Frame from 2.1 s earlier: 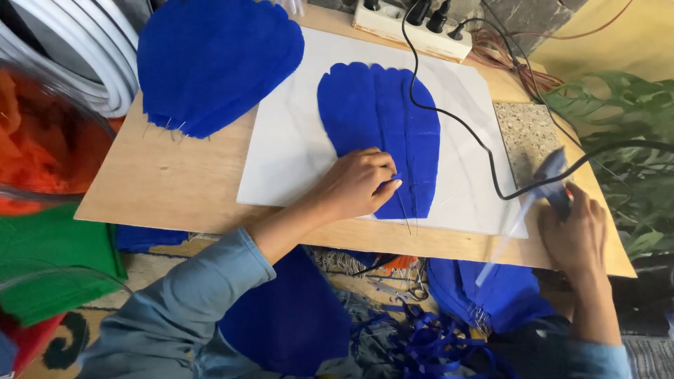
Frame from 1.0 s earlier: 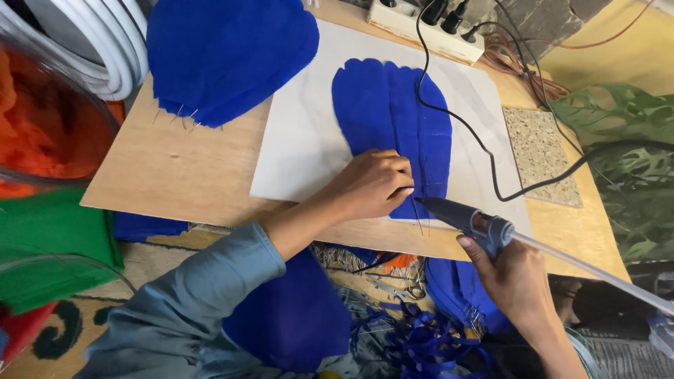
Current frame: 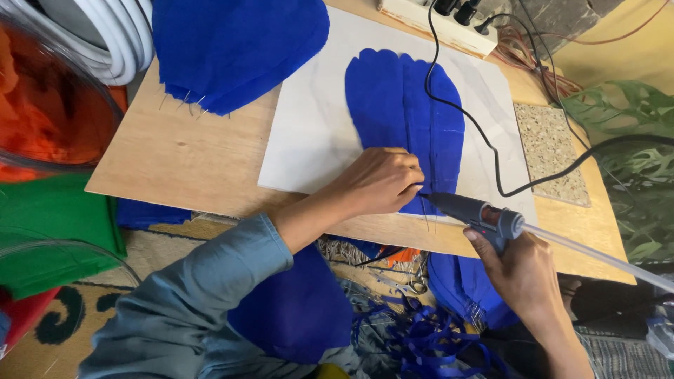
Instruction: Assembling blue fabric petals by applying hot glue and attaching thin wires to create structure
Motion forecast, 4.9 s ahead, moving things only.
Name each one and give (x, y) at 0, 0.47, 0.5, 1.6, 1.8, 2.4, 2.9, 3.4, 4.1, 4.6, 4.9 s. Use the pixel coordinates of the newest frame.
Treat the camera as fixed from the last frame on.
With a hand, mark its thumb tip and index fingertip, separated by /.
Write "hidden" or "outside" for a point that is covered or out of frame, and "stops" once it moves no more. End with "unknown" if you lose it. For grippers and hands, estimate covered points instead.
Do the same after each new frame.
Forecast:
blue-grey hot glue gun: (487, 218) (491, 219) (492, 219) (494, 218) (490, 218) (500, 220) (502, 225) (503, 229) stops
right hand: (470, 233)/(491, 219) (473, 234)/(496, 219) (473, 234)/(496, 218) (477, 233)/(500, 218) (473, 234)/(495, 218) (484, 235)/(503, 221) (486, 239)/(501, 229) (490, 242)/(510, 230) stops

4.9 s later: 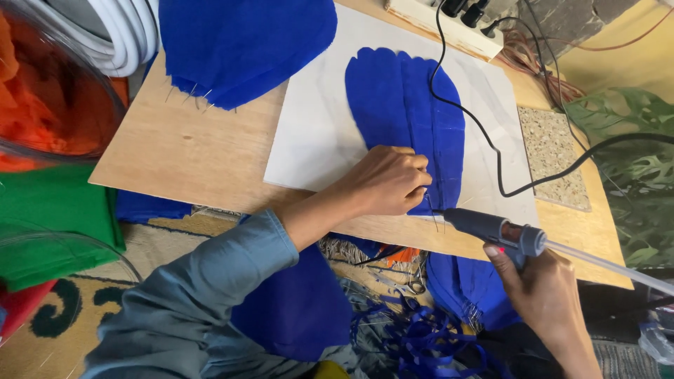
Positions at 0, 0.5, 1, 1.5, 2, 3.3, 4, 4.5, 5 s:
blue-grey hot glue gun: (503, 232) (505, 232) (507, 233) (506, 237) (501, 238) (599, 268) (556, 189) (571, 192) (571, 192)
left hand: (418, 183)/(417, 185) (417, 183)/(413, 187) (416, 183)/(410, 189) (416, 183)/(411, 188) (417, 184)/(413, 188) (416, 186)/(422, 182) (418, 180)/(422, 181) (428, 180)/(413, 185) (404, 184)/(410, 184)
right hand: (491, 247)/(511, 235) (492, 248)/(513, 236) (492, 248)/(515, 240) (491, 254)/(511, 241) (487, 253)/(508, 243) (601, 307)/(623, 278) (563, 224)/(585, 187) (482, 248)/(479, 214) (443, 196)/(434, 194)

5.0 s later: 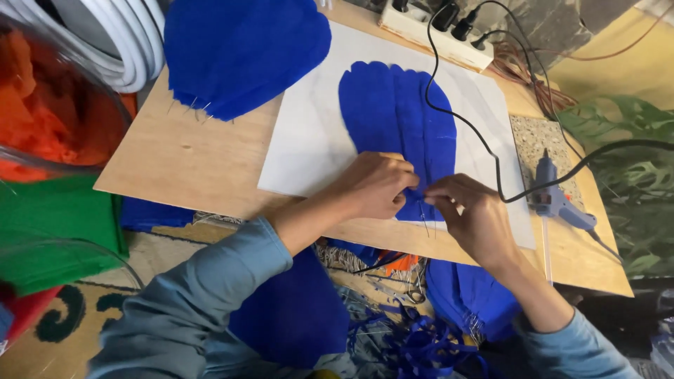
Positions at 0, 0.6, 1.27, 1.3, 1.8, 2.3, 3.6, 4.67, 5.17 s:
left hand: (396, 190)/(403, 190) (396, 189)/(414, 191) (404, 206)/(421, 194) (405, 207)/(422, 194) (400, 227)/(415, 202) (400, 236)/(420, 213) (400, 221)/(418, 207) (414, 197)/(422, 201) (399, 124)/(399, 104)
right hand: (432, 199)/(422, 197) (434, 209)/(427, 207) (443, 225)/(423, 216) (444, 226)/(423, 216) (541, 355)/(543, 333) (400, 345)/(406, 346) (412, 302)/(408, 297) (413, 309)/(411, 292) unknown

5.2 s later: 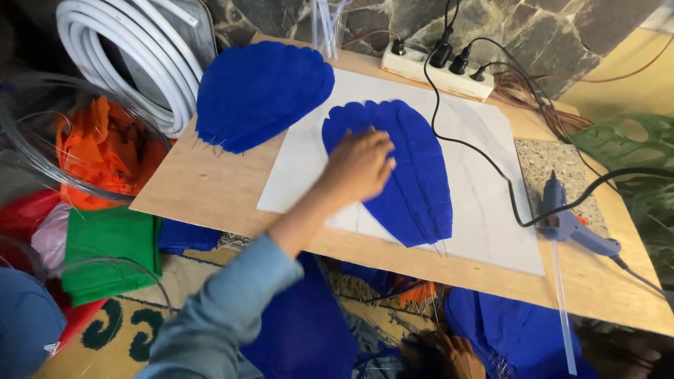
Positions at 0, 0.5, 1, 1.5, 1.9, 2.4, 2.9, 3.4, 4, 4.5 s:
left hand: (392, 164)/(394, 146) (396, 165)/(381, 133) (404, 190)/(382, 133) (410, 194)/(388, 155) (417, 221)/(389, 154) (382, 249)/(378, 233) (367, 378)/(359, 376) (358, 363)/(356, 365) (421, 353)/(416, 339) (408, 345)/(405, 346)

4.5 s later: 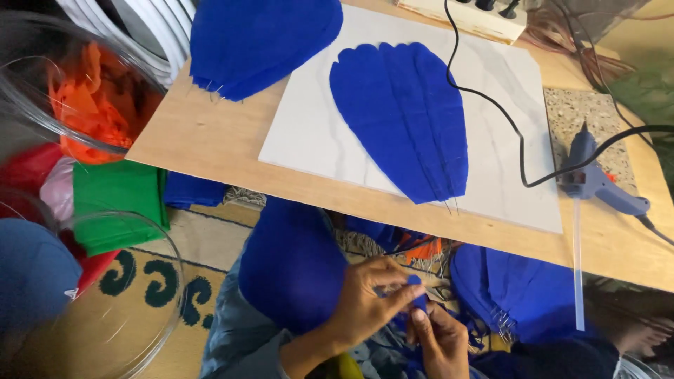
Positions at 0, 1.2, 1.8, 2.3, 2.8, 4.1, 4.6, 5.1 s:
narrow blue fabric strip: (417, 296) (357, 278) (351, 299) (326, 256) (321, 252) (366, 244) (364, 224) (369, 220)
left hand: (418, 290)/(415, 291) (358, 284)/(367, 276) (353, 304)/(362, 292) (330, 267)/(334, 265) (332, 267)/(337, 247) (395, 249)/(393, 242) (391, 226)/(389, 216) (387, 224)/(383, 227)
right hand: (416, 313)/(404, 310) (456, 302)/(449, 291) (406, 285)/(403, 278) (398, 282)/(401, 270) (398, 284)/(399, 280) (403, 284)/(408, 281) (412, 288)/(412, 268) (415, 292)/(405, 271)

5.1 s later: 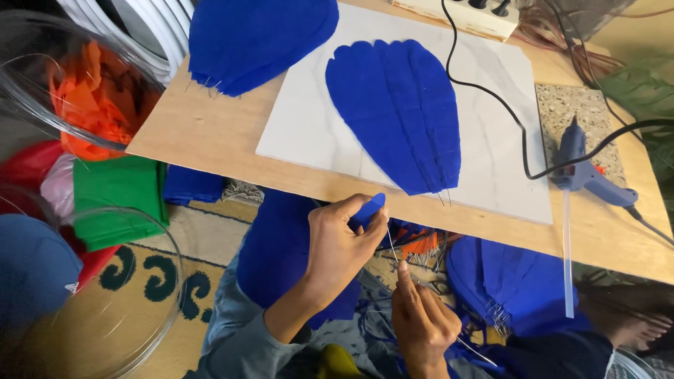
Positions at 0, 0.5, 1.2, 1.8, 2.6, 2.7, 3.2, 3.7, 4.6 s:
narrow blue fabric strip: (368, 212) (377, 204) (373, 193) (338, 169) (308, 173) (319, 184) (365, 204) (379, 121) (366, 130)
thin metal wire: (403, 276) (412, 245) (413, 234) (391, 219) (491, 143) (493, 132) (486, 135) stops
left hand: (385, 215)/(381, 217) (406, 214)/(409, 211) (406, 199)/(407, 202) (367, 166)/(374, 170) (316, 149)/(328, 133) (323, 169)/(337, 145) (358, 182)/(386, 183) (361, 36)/(358, 41) (343, 34)/(344, 3)
right hand: (413, 283)/(403, 263) (416, 268)/(415, 245) (419, 266)/(424, 243) (408, 265)/(410, 254) (514, 187)/(507, 175) (520, 164)/(514, 151) (383, 241)/(382, 217) (401, 218)/(413, 175) (515, 191)/(520, 204)

